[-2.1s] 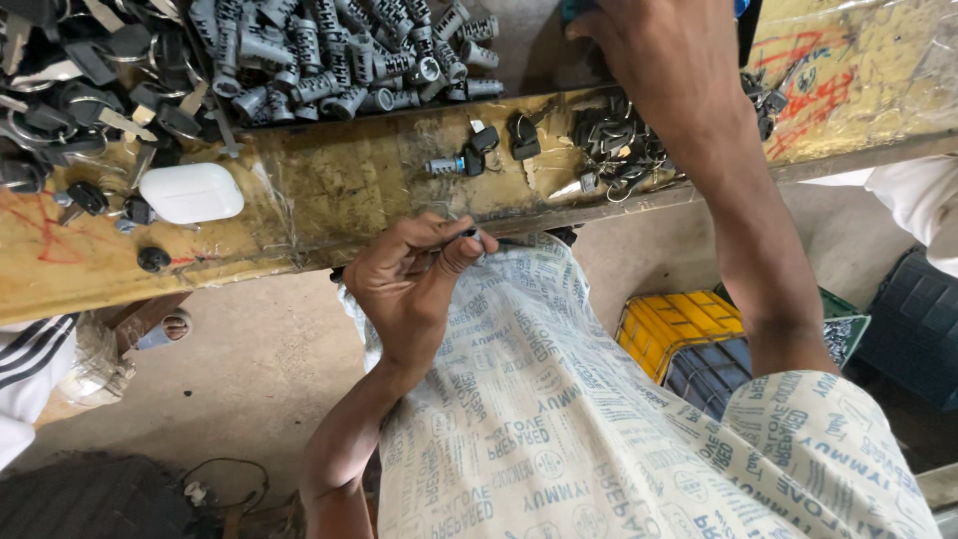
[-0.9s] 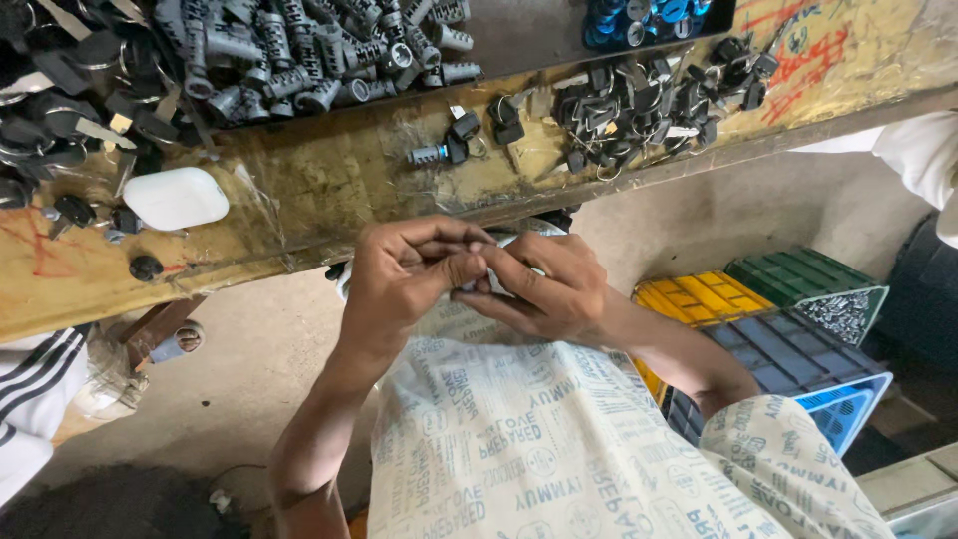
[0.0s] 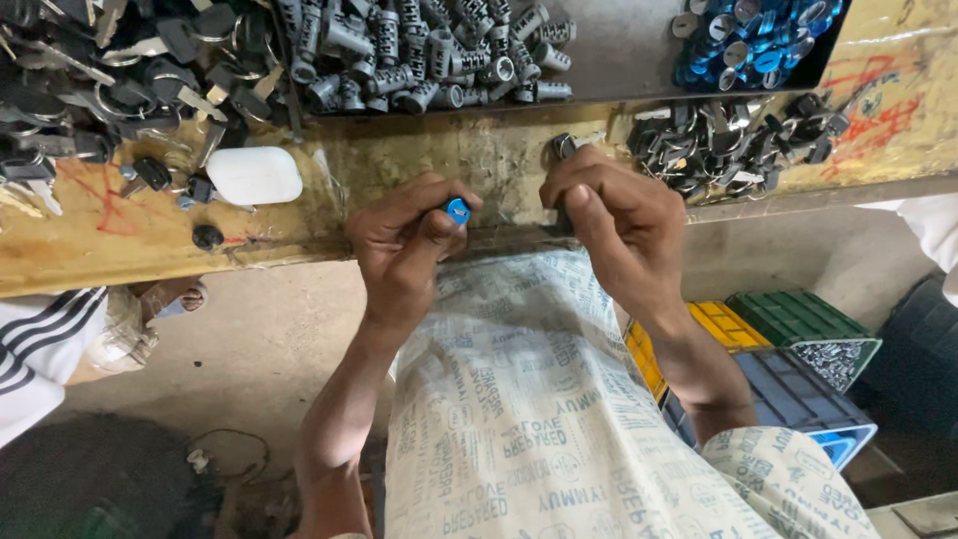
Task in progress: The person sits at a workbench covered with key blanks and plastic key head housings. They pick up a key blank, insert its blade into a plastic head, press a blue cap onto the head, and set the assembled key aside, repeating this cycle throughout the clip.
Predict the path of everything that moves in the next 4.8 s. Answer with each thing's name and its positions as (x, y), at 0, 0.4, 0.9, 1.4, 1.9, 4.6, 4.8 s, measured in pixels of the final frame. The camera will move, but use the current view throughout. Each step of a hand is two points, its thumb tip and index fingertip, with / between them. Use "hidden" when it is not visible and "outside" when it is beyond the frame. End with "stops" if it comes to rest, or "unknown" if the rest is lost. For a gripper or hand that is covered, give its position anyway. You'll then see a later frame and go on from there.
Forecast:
grey lock cylinder: (454, 216) (463, 233) hidden hidden hidden hidden hidden
blue metal cap: (458, 210) (470, 230) hidden hidden hidden hidden hidden
blue-capped lock cylinder with black keys: (566, 219) (492, 247) (479, 233) hidden hidden hidden hidden
left hand: (454, 214)/(471, 200) (453, 232)/(466, 213) (463, 235)/(464, 200) (328, 208)/(362, 199) (457, 178)/(481, 188) (469, 184)/(476, 194) (461, 174)/(474, 179)
right hand: (561, 185)/(548, 199) (502, 241)/(510, 228) (493, 223)/(489, 216) outside outside unknown

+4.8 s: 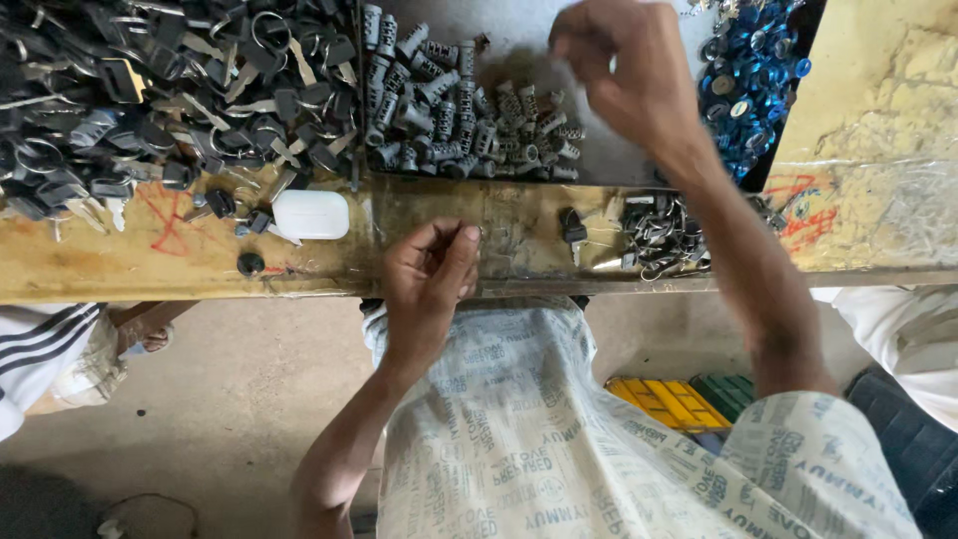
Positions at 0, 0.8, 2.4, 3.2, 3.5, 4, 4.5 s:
small metal lock shutter: hidden (537, 251) (465, 228) (538, 246) (539, 248) (523, 245) (504, 237)
left hand: (472, 234)/(481, 240) (529, 249)/(528, 254) (458, 228)/(469, 237) (528, 248)/(532, 237) (526, 245)/(529, 235) (510, 247)/(517, 244) (501, 239)/(512, 247)

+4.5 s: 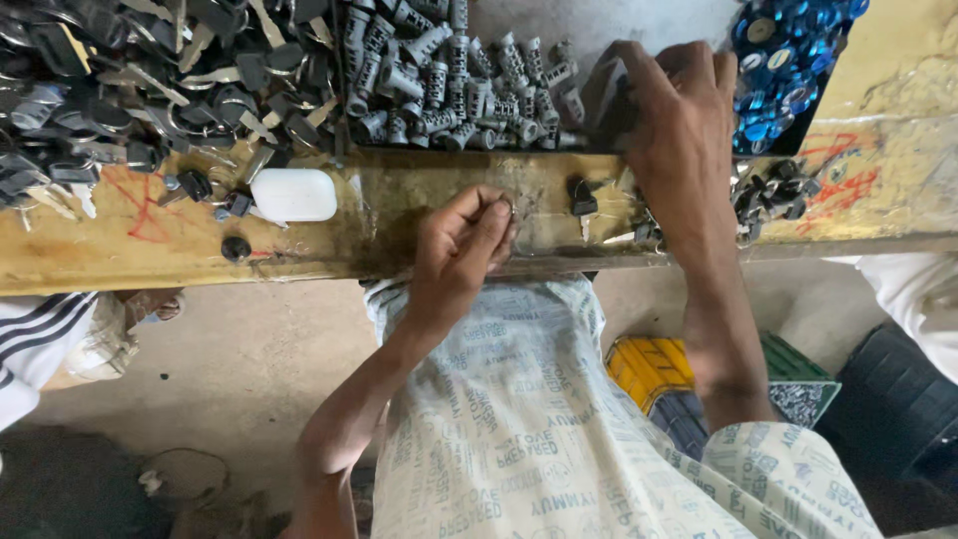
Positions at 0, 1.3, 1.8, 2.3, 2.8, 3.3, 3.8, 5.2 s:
pair of black-headed keys on a ring: (582, 199) (582, 199) (582, 199) (582, 199) (582, 199) (582, 199) (582, 199) (560, 268)
grey lock cylinder: hidden (567, 254) (555, 238) (512, 235) (503, 221) (564, 251) (560, 272) (505, 287)
blue metal cap: hidden hidden hidden hidden hidden (566, 245) (556, 263) (506, 281)
left hand: (505, 209)/(517, 218) (533, 235)/(521, 237) (522, 236)/(511, 233) (485, 224)/(485, 225) (494, 216)/(494, 216) (550, 255)/(542, 249) (544, 265)/(551, 255) (474, 272)/(493, 251)
right hand: (651, 115)/(630, 66) (549, 255)/(559, 225) (513, 261)/(536, 243) (705, 68)/(701, 67) (658, 62)/(654, 27) (556, 262)/(567, 243) (530, 272)/(547, 261) (540, 277)/(568, 282)

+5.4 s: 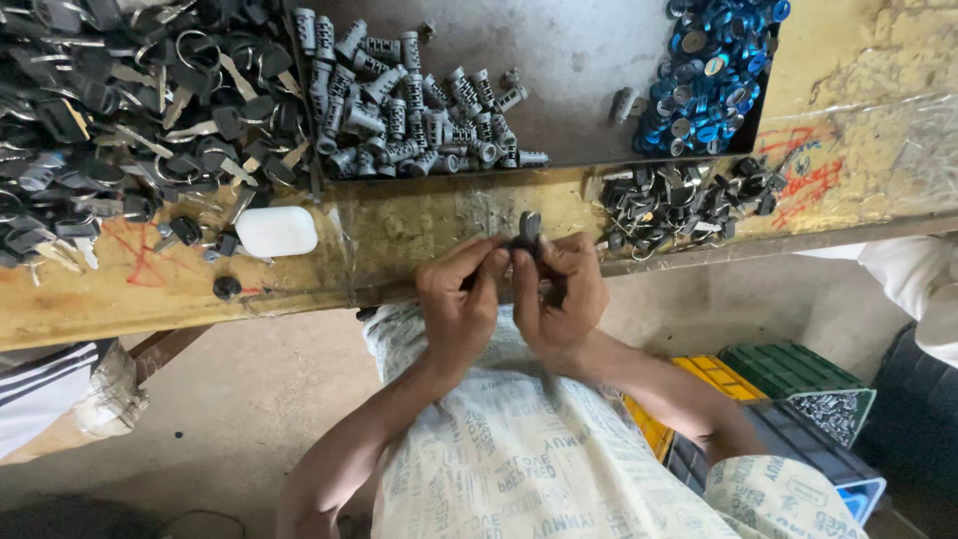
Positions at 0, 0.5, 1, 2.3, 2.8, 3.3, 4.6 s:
grey lock cylinder: (483, 270) (491, 228) (501, 223) stops
blue metal cap: (492, 282) (502, 252) (513, 222) stops
left hand: (503, 250)/(508, 237) (517, 246)/(524, 216) (487, 223)/(483, 216) (512, 198)/(519, 208) (519, 191)/(518, 186) (508, 181)/(508, 184) (496, 199)/(497, 209)
right hand: (520, 252)/(541, 253) outside outside (592, 60)/(586, 67) unknown

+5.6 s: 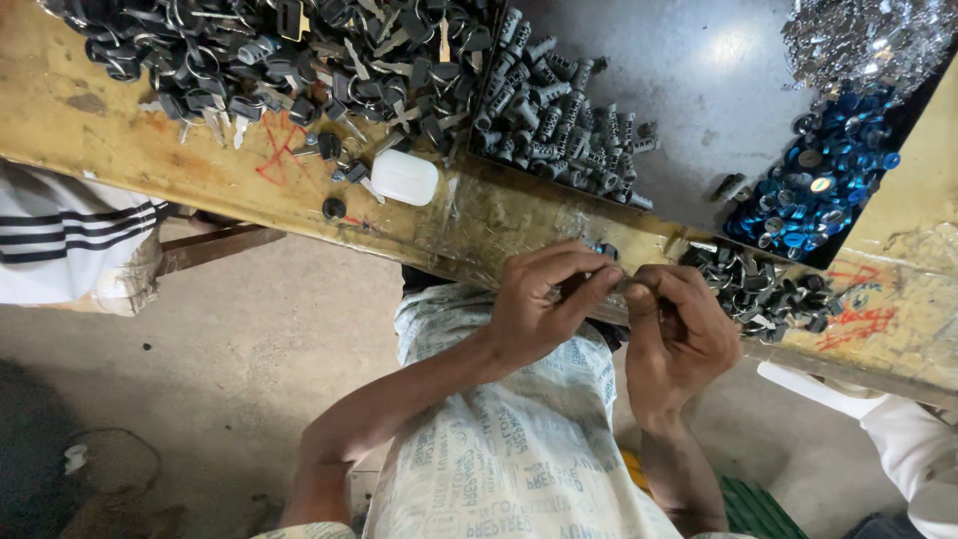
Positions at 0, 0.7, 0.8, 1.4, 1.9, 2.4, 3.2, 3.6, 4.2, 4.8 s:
small metal lock shutter: (626, 277) (624, 279) (628, 281) (634, 277) hidden hidden (602, 251) (597, 259) (614, 270) (583, 277)
left hand: (615, 276)/(616, 267) (617, 277)/(610, 273) (623, 273)/(616, 272) (621, 276)/(623, 271) (576, 263)/(577, 266) (567, 231)/(565, 231) (590, 264)/(600, 251) (588, 269)/(590, 258) (600, 266)/(608, 260) (567, 275)/(578, 266)
right hand: (632, 277)/(644, 278) (635, 275)/(634, 274) (641, 274)/(639, 273) (640, 275)/(642, 276) (611, 221)/(620, 200) unknown

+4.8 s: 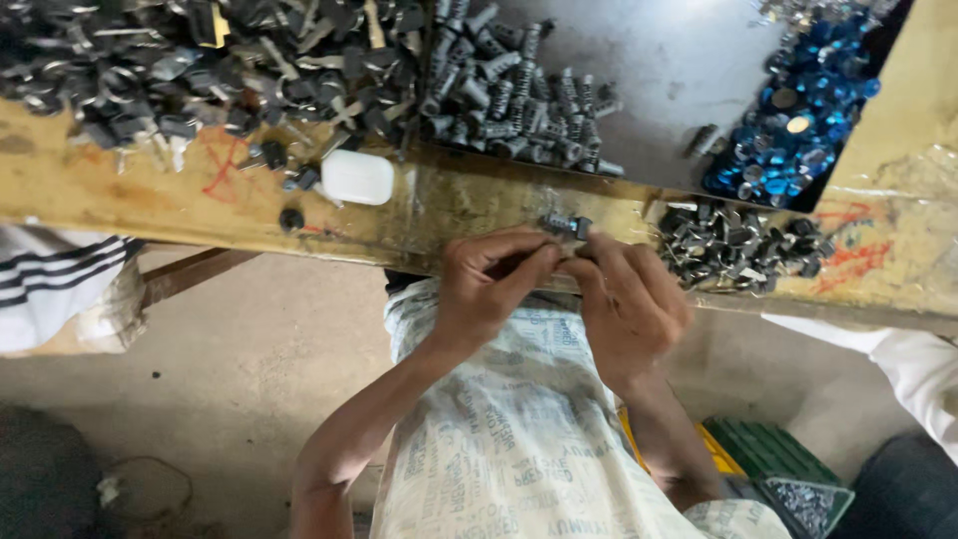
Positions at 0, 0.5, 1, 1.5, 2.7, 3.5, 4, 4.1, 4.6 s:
grey lock cylinder: (702, 141) (702, 141) (642, 196) (583, 249) (563, 285) (565, 271) (503, 208) (504, 205) (522, 200)
small metal lock shutter: (566, 253) (548, 272) (532, 241) (562, 251) hidden hidden hidden hidden hidden
left hand: (549, 252)/(560, 241) (540, 280)/(547, 280) (526, 245)/(535, 254) (543, 244)/(556, 264) (541, 275)/(543, 272) (570, 298)/(554, 265) (499, 213)/(496, 203) (507, 210)/(500, 201) (514, 203)/(527, 192)
right hand: (582, 249)/(599, 232) (557, 280)/(561, 268) (659, 124)/(682, 91) (581, 269)/(588, 232) (561, 287)/(567, 264) (551, 281)/(563, 261) (716, 154)/(703, 154) (709, 152)/(701, 148) (688, 143)/(684, 119)

